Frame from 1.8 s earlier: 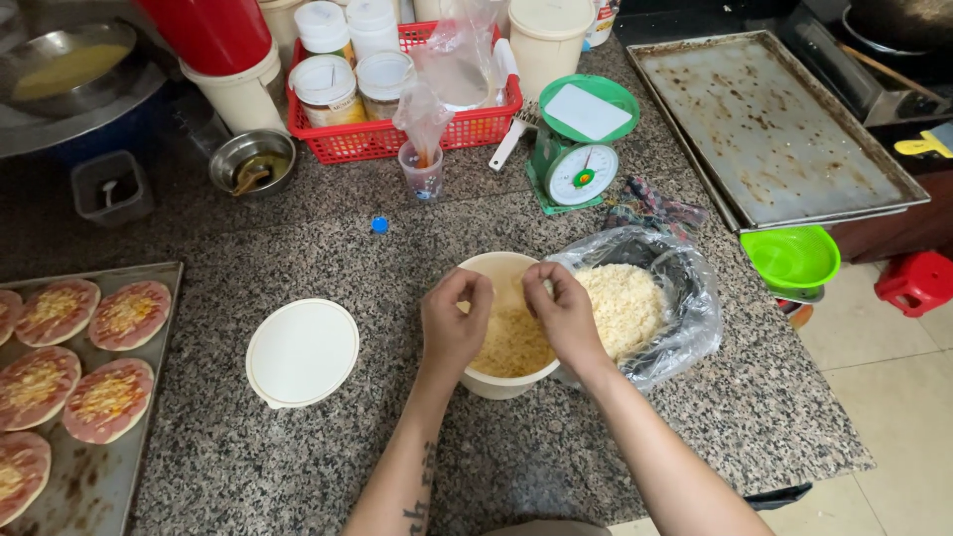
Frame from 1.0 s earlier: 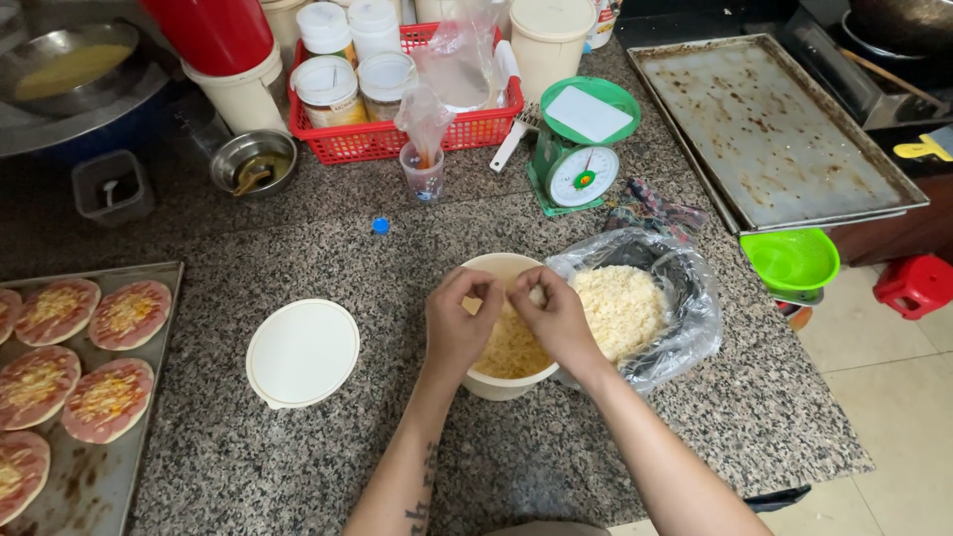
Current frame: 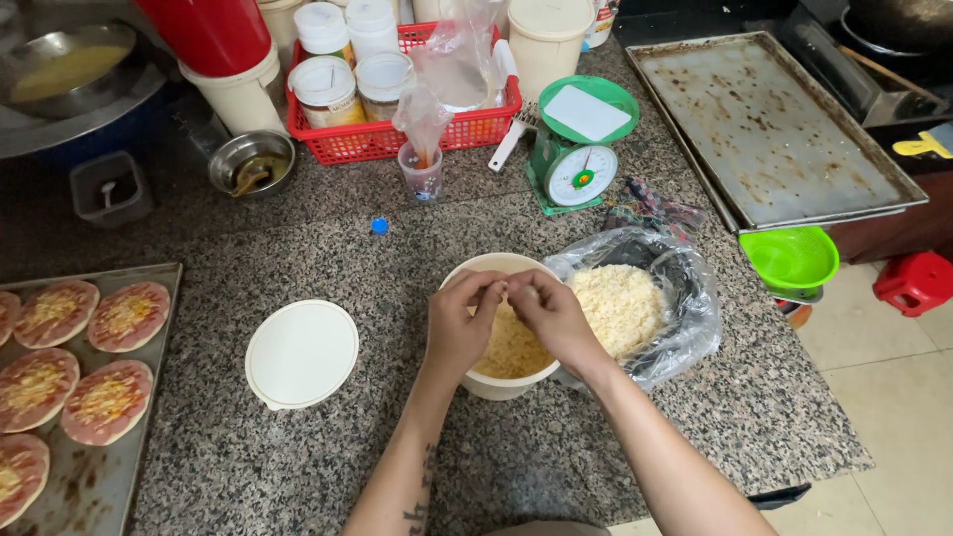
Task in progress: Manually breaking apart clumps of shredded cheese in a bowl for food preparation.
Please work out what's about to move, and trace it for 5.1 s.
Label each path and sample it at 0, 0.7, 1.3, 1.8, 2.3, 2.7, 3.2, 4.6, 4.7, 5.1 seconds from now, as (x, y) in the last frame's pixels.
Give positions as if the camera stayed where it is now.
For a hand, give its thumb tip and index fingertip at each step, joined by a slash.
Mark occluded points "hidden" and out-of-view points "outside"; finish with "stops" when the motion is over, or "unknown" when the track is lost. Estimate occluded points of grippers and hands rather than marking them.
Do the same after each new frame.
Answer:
clump of pale shredded cheese: (506, 292) (525, 295) (533, 285) (533, 279) (530, 296) (531, 297) (533, 293) (527, 305) (525, 299) (523, 292)
left hand: (499, 285)/(506, 276) (495, 286)/(501, 260) (487, 278)/(489, 281) (488, 279)/(492, 283) (499, 281)/(500, 282) (506, 284)/(506, 285) (504, 286)/(506, 284) (515, 294)/(512, 278) (517, 299)/(519, 289) (494, 280)/(497, 284)
right hand: (516, 291)/(502, 287) (508, 291)/(505, 290) (525, 281)/(517, 288) (529, 277)/(517, 286) (506, 291)/(505, 293) (506, 295)/(503, 296) (515, 286)/(506, 293) (534, 291)/(518, 260) (529, 301)/(513, 264) (527, 289)/(511, 277)

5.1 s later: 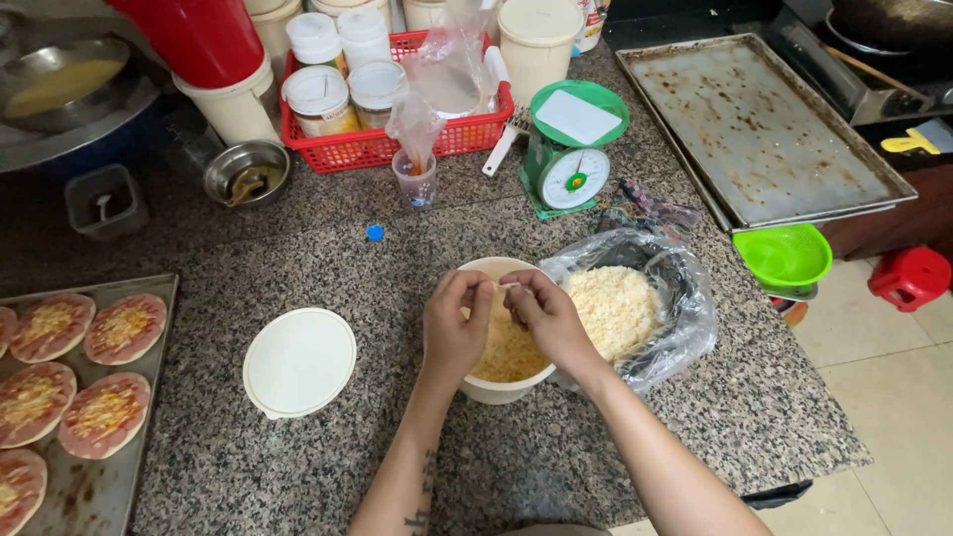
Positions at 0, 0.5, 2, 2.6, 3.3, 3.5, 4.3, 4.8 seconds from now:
clump of pale shredded cheese: (515, 295) (519, 303) (536, 285) (531, 294) (534, 280) (531, 289) (520, 303) (529, 297)
left hand: (486, 284)/(489, 288) (511, 301)/(503, 287) (481, 281)/(485, 285) (505, 297)/(503, 296) (462, 282)/(467, 287) (479, 282)/(482, 294) (482, 285)/(486, 285) (495, 290)/(493, 293)
right hand: (519, 292)/(503, 281) (524, 281)/(507, 293) (522, 281)/(517, 281) (512, 288)/(506, 289) (537, 274)/(527, 279) (524, 285)/(513, 287) (527, 288)/(510, 265) (512, 293)/(505, 294)

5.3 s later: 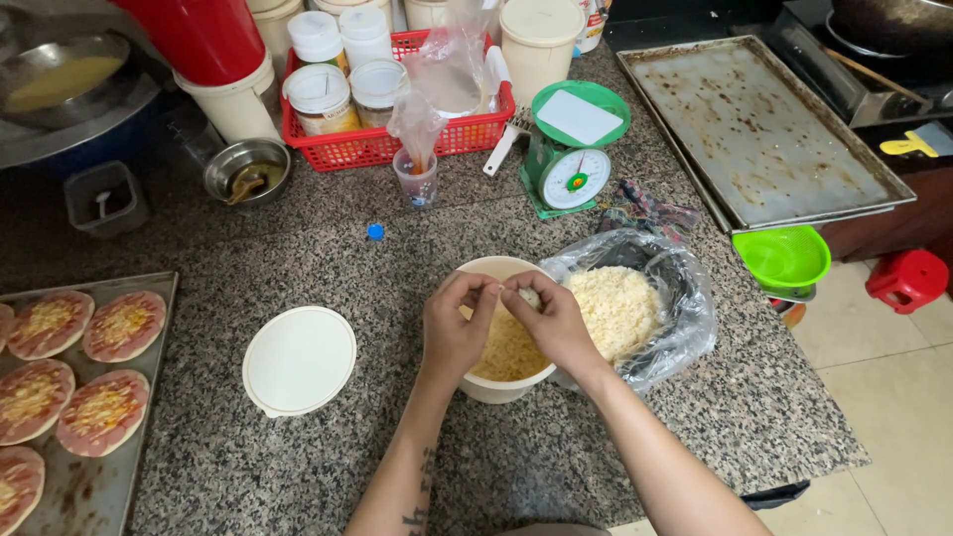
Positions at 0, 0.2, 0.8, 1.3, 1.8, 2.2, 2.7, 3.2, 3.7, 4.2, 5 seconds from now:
left hand: (493, 286)/(495, 289) (485, 280)/(488, 284) (496, 292)/(495, 293) (473, 281)/(479, 288) (512, 303)/(513, 289) (489, 283)/(493, 286) (496, 288)/(497, 290) (497, 290)/(498, 294) (479, 281)/(482, 284) (507, 297)/(510, 293) (502, 290)/(496, 289)
right hand: (504, 300)/(503, 292) (512, 292)/(508, 288) (504, 299)/(503, 295) (515, 286)/(512, 288) (522, 298)/(518, 254) (524, 292)/(513, 265) (518, 289)/(512, 290) (504, 304)/(500, 299) (513, 294)/(513, 289) (519, 302)/(510, 264) (510, 293)/(505, 295)

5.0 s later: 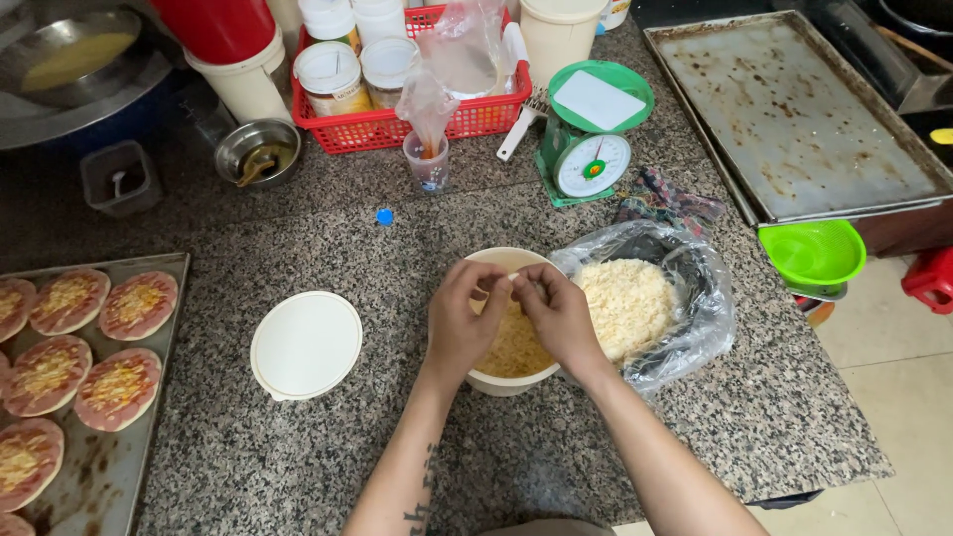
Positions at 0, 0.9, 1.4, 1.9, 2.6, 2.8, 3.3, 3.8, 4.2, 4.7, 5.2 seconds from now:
clump of pale shredded cheese: (518, 280) (517, 281) (537, 287) (530, 282) (530, 276) (527, 281) (514, 282) (537, 280) (540, 284) stops
left hand: (509, 280)/(503, 278) (502, 279)/(504, 282) (480, 270)/(485, 276) (506, 285)/(510, 282) (476, 271)/(483, 280) (503, 280)/(501, 289) (501, 279)/(503, 286) (501, 282)/(495, 288) (481, 272)/(490, 282) (503, 281)/(502, 286) (488, 276)/(494, 282)

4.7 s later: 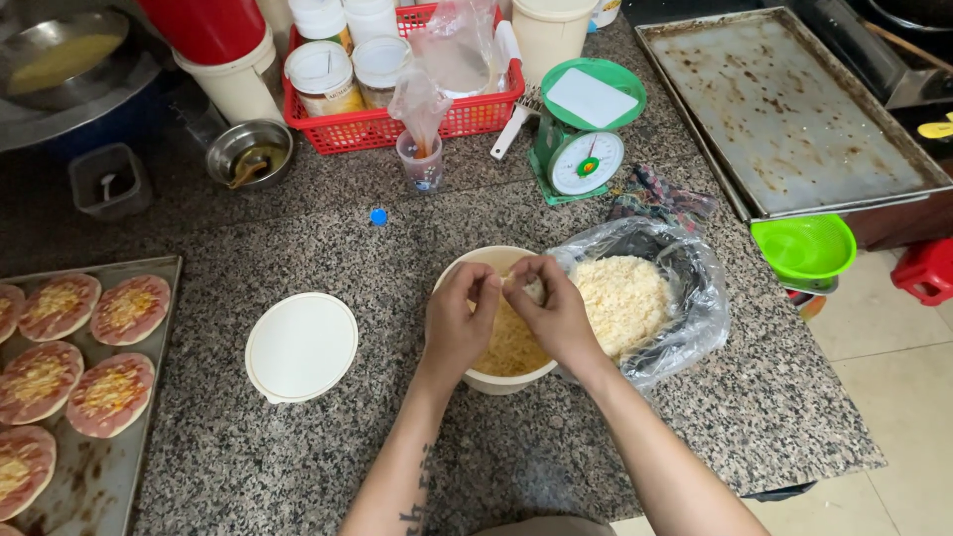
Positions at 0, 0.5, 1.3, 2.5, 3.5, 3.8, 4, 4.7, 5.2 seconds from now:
left hand: (497, 278)/(497, 283) (483, 273)/(488, 279) (516, 303)/(519, 284) (487, 271)/(498, 275) (505, 285)/(503, 279) (517, 302)/(523, 284) (512, 297)/(511, 294) (504, 285)/(506, 288) (507, 286)/(507, 285)
right hand: (503, 290)/(510, 272) (523, 276)/(516, 280) (535, 282)/(523, 251) (527, 274)/(513, 284) (528, 286)/(519, 249) (539, 281)/(530, 248) (538, 279)/(533, 248) (511, 289)/(510, 287) (516, 283)/(515, 283)

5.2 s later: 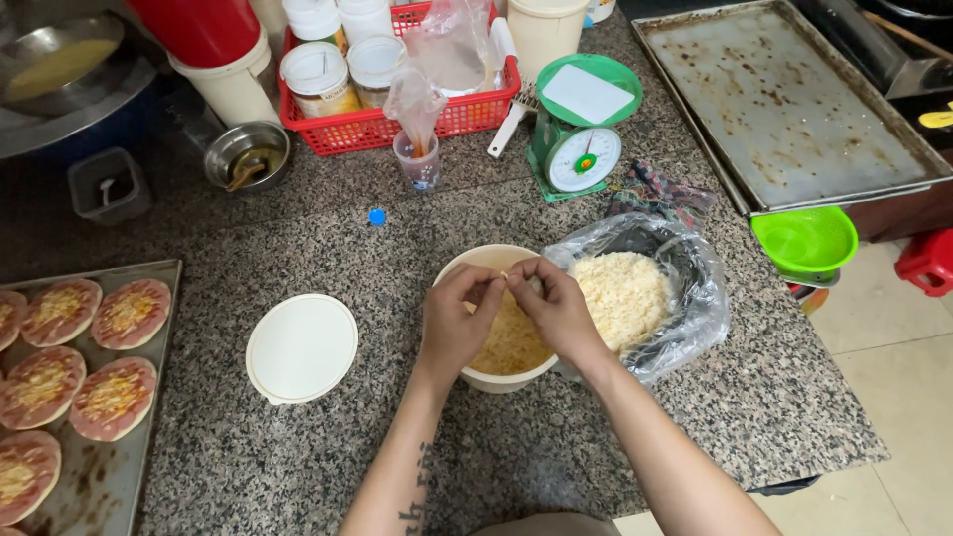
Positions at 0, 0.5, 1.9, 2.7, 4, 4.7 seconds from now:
clump of pale shredded cheese: (529, 283) (531, 287) (517, 302) (524, 288) (543, 280) (507, 285)
left hand: (502, 282)/(501, 282) (497, 281)/(497, 284) (508, 293)/(509, 291) (494, 276)/(502, 275) (468, 273)/(473, 275) (491, 278)/(490, 280)
right hand: (511, 280)/(510, 279) (503, 287)/(504, 286) (510, 278)/(494, 264) (504, 286)/(501, 287) (530, 275)/(521, 276) (508, 287)/(507, 284)

